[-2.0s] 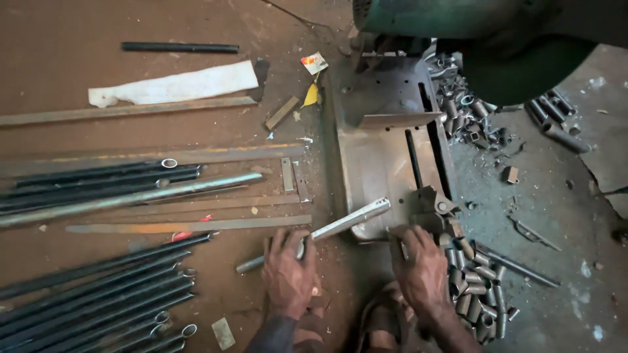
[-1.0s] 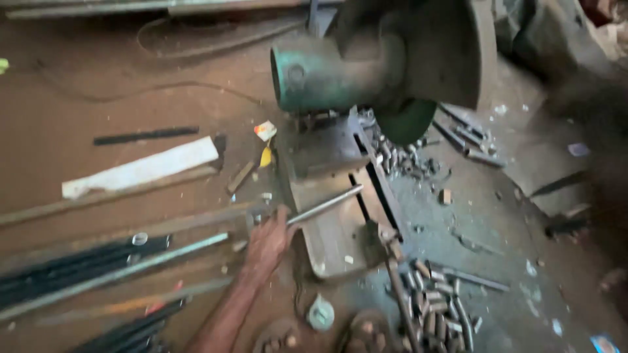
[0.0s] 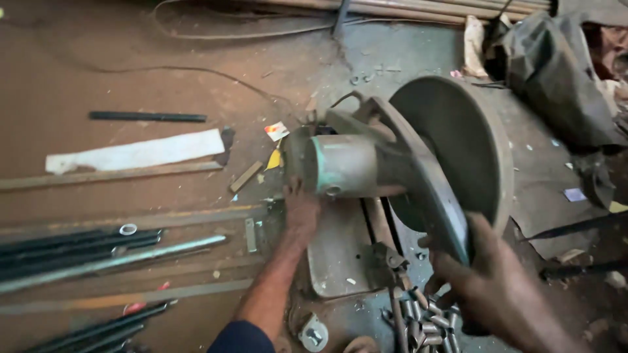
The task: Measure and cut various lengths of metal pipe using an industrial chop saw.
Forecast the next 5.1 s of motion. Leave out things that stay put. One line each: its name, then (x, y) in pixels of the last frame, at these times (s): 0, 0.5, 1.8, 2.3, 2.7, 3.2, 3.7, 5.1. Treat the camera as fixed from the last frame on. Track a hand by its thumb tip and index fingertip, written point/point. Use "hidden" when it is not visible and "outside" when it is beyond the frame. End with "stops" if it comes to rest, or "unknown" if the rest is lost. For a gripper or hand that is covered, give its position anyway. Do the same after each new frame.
short steel pipe: (275, 201) (271, 200) (270, 198) (272, 199) (274, 200) (307, 214) (342, 229) (340, 235)
chop saw head with green motor: (412, 167) (400, 166) (396, 165) (388, 170) (387, 177) (383, 185) (416, 116) (392, 165)
left hand: (327, 198)/(312, 184) (314, 199)/(308, 180) (316, 198)/(310, 183) (318, 194)/(316, 181) (321, 203)/(300, 165) (322, 203)/(313, 174) (338, 247)/(333, 230) (347, 239)/(339, 220)
right hand: (434, 257)/(444, 232) (419, 260)/(426, 230) (408, 249)/(416, 233) (400, 254)/(406, 242) (395, 259)/(404, 237) (400, 275)/(406, 248) (457, 98)/(446, 114) (413, 248)/(415, 222)

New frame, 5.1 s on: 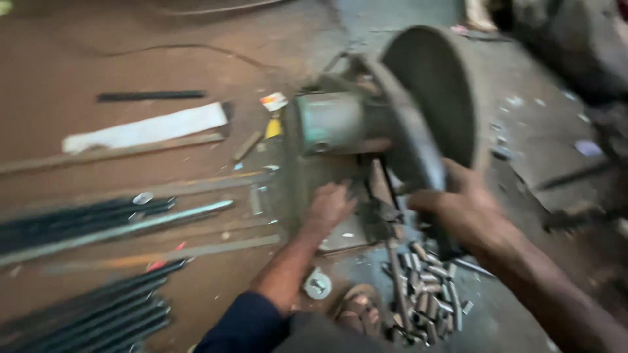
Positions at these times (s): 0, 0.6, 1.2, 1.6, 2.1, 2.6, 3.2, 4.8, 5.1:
short steel pipe: (347, 196) (346, 192) (348, 189) (349, 185) hidden hidden hidden (316, 215) (312, 218)
chop saw head with green motor: (397, 123) (396, 124) (396, 122) (388, 124) (386, 132) (383, 136) (379, 144) (446, 63) (446, 63)
left hand: (354, 201)/(346, 182) (354, 201)/(347, 189) (353, 200)/(346, 191) (353, 198)/(345, 188) (349, 198)/(345, 186) (355, 197)/(346, 190) (347, 197)/(343, 197) (318, 232)/(297, 223) (312, 233)/(291, 227)
right hand: (412, 201)/(416, 177) (410, 207)/(415, 186) (398, 200)/(403, 187) (397, 208)/(403, 195) (390, 215)/(396, 207) (386, 220)/(391, 211) (383, 233)/(388, 216) (409, 319)/(406, 307) (418, 331)/(413, 317)

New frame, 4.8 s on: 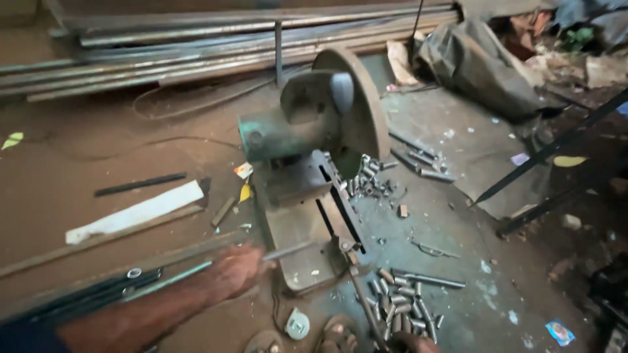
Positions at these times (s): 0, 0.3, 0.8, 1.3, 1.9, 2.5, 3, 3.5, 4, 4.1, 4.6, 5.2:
short steel pipe: (270, 256) (265, 258) (277, 269) (309, 239) (392, 252) (389, 232) (386, 233) (389, 209) (377, 214) (374, 218) (409, 218) (397, 213)
chop saw head with green motor: (319, 118) (319, 118) (319, 118) (319, 118) (319, 118) (334, 116) (328, 117) (313, 121) (313, 126) (304, 127) (309, 124) (298, 128)
left hand: (273, 269)/(256, 267) (265, 270)/(250, 271) (277, 278)/(269, 274) (301, 258)/(299, 259) (325, 126)/(307, 89) (350, 119)/(341, 67) (351, 120)/(344, 72) (347, 121)/(343, 104) (349, 129)/(341, 110) (346, 132)/(343, 117) (349, 129)/(347, 109) (339, 136)/(335, 109)

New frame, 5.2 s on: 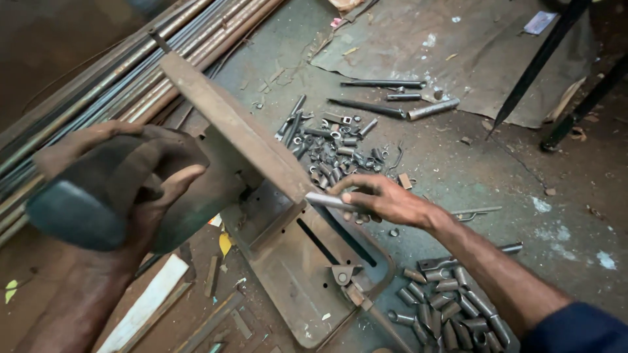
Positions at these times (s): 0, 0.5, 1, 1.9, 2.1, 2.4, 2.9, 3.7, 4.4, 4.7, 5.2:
short steel pipe: (368, 209) (362, 205) (357, 205) (326, 337) outside outside (259, 335) (268, 331) (271, 349) outside outside
chop saw head with green motor: (186, 165) (180, 167) (180, 168) (196, 169) (181, 224) stops
left hand: (211, 177)/(180, 145) (213, 170)/(182, 137) (201, 171)/(165, 135) (172, 256)/(89, 206) outside/(229, 342) outside (257, 351)/(253, 337) (264, 349)/(259, 333) outside/(260, 350) outside outside
right hand: (346, 199)/(333, 196) (330, 212)/(323, 199) (335, 206)/(327, 198) (311, 314)/(311, 305) outside/(285, 335) outside outside outside outside outside outside

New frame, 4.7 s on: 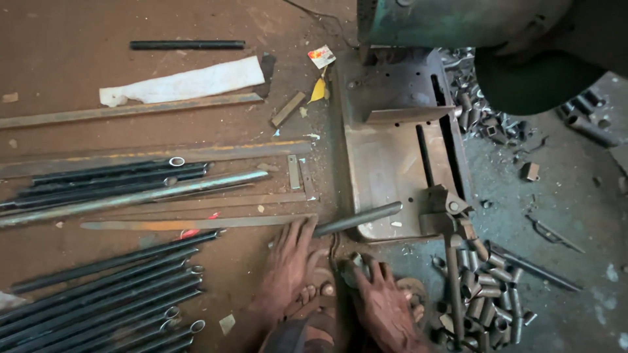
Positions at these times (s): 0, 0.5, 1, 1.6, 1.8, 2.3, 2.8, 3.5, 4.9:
short steel pipe: (336, 226) (330, 221) (330, 221) (328, 232) (328, 230) (326, 229) (326, 229) (327, 230) (395, 149)
round silver tape measure: (353, 271) (332, 290) (326, 293) (309, 236) (310, 235) (308, 238) (312, 239) (313, 242) (300, 252)
left hand: (324, 251)/(312, 215) (347, 310)/(339, 274) (336, 295)/(329, 281) (322, 229)/(318, 226) (323, 232)/(320, 225) (322, 232)/(320, 224) (321, 232)/(320, 224) (322, 233)/(321, 225) (370, 155)/(371, 139)
right hand: (359, 301)/(352, 259) (348, 309)/(343, 281) (391, 259)/(373, 266) (388, 200)/(392, 197) (392, 199)/(393, 201) (395, 230)/(393, 219) (376, 233)/(376, 226) (374, 225)/(375, 226) outside

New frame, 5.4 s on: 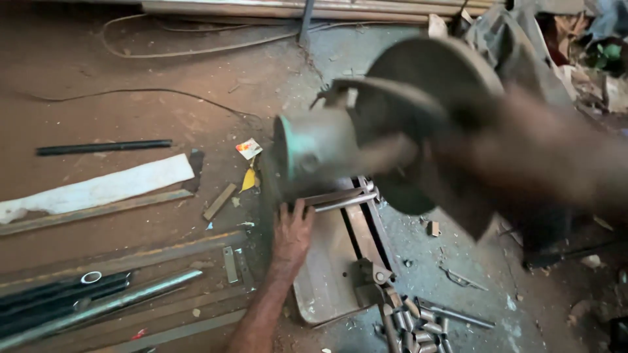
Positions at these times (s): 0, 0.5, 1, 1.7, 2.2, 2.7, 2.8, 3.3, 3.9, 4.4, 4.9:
short steel pipe: (319, 208) hidden hidden hidden hidden hidden hidden hidden hidden (317, 237) (319, 241)
chop saw head with green motor: (402, 127) (382, 187) (368, 199) (366, 193) (368, 190) (363, 193) (363, 194) (360, 198) (365, 204) (383, 133) (366, 159)
left hand: (305, 224)/(309, 206) (310, 227)/(312, 219) (305, 227)/(307, 217) (306, 226)/(307, 214) (306, 221)/(308, 205) (300, 216)/(295, 203) (305, 221)/(303, 211) (302, 222)/(292, 211) (305, 226)/(302, 223) (315, 247)/(310, 231) (325, 249)/(315, 238)
right hand: (437, 150)/(438, 137) (416, 304)/(426, 263) (396, 289)/(406, 269) (402, 294)/(408, 269) (404, 292)/(409, 267) (389, 288)/(396, 276) (388, 290)/(394, 278) (378, 292)/(389, 281) (380, 308)/(387, 285) (408, 137)/(400, 156) (392, 187)/(388, 194)

